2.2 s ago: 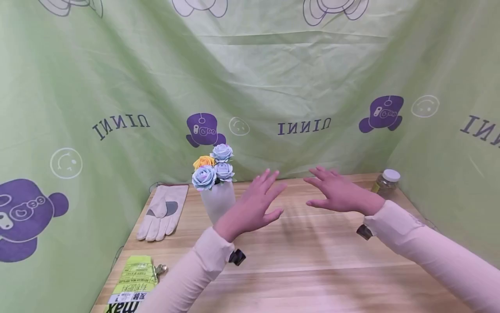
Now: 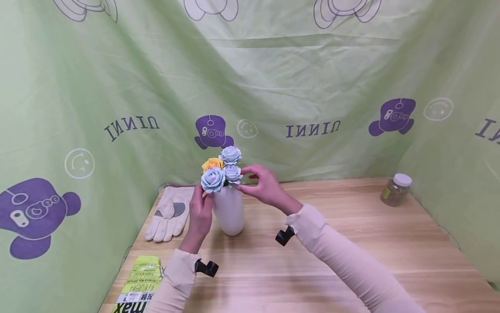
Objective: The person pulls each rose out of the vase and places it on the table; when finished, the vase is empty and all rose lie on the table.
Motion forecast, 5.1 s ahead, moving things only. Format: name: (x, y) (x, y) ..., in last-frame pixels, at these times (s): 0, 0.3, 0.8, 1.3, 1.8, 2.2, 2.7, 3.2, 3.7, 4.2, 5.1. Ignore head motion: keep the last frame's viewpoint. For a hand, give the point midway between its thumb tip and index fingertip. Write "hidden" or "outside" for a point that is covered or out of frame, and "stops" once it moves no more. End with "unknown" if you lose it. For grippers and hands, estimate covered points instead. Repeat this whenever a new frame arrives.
light blue rose: (233, 175) (232, 174) (232, 173) (233, 172) (233, 170) (233, 169) (233, 169) (235, 169) (236, 171) (234, 171) (232, 159)
right hand: (237, 182) (235, 181) (234, 179) (234, 177) (235, 176) (234, 174) (234, 173) (235, 173) (236, 173) (235, 172) (236, 163)

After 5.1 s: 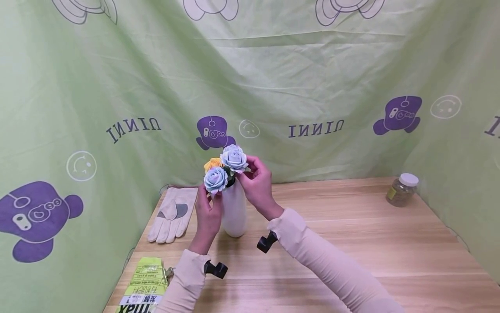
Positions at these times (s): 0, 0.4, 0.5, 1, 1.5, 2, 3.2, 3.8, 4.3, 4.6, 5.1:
light blue rose: (234, 160) (234, 159) (235, 158) (234, 155) (236, 149) (238, 141) (234, 129) (238, 124) (241, 119) (244, 119) (251, 114)
right hand: (237, 164) (238, 160) (238, 160) (237, 156) (239, 150) (242, 142) (239, 129) (243, 124) (245, 120) (248, 119) (254, 115)

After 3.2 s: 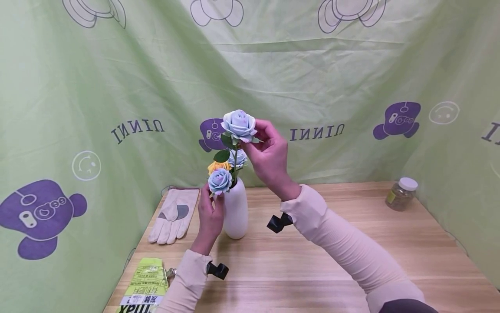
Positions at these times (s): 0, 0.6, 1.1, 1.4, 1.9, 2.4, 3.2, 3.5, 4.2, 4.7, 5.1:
light blue rose: (238, 130) (242, 126) (246, 121) (248, 120) (255, 116) (258, 115) (258, 145) (261, 153) (267, 169) (269, 176) (269, 182)
right hand: (243, 130) (247, 125) (249, 122) (252, 121) (259, 117) (261, 117) (260, 150) (261, 158) (268, 175) (270, 182) (270, 188)

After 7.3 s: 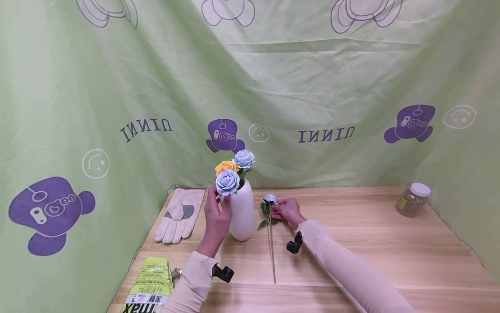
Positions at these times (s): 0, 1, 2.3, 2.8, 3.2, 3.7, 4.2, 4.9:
light blue rose: (270, 201) (270, 203) (268, 224) stops
right hand: (274, 207) (280, 206) (257, 175) (245, 180) (239, 182) stops

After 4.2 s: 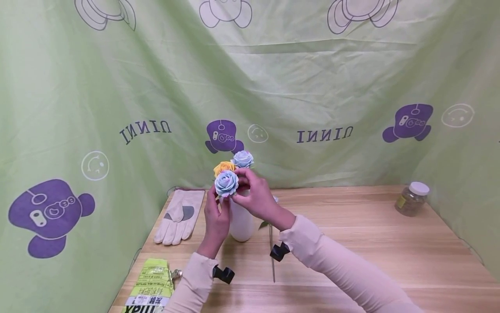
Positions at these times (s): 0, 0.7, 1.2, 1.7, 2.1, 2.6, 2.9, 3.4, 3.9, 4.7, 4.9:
light blue rose: (226, 183) (229, 181) (229, 178) (230, 175) (231, 175) (231, 171) (232, 169) (233, 167) (235, 163) (237, 156) (237, 155)
right hand: (232, 185) (234, 182) (233, 179) (234, 177) (235, 177) (236, 173) (236, 171) (238, 169) (239, 166) (240, 158) (241, 157)

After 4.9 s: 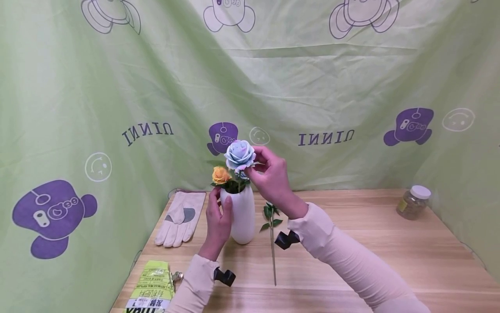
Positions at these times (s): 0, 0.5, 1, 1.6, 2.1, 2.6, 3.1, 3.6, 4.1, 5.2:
light blue rose: (240, 156) (243, 152) (251, 146) (257, 137) (275, 129) (302, 119) (306, 138) (302, 159) (298, 177) (290, 195)
right hand: (244, 159) (246, 154) (254, 149) (261, 138) (277, 130) (299, 122) (305, 143) (305, 166) (302, 184) (294, 204)

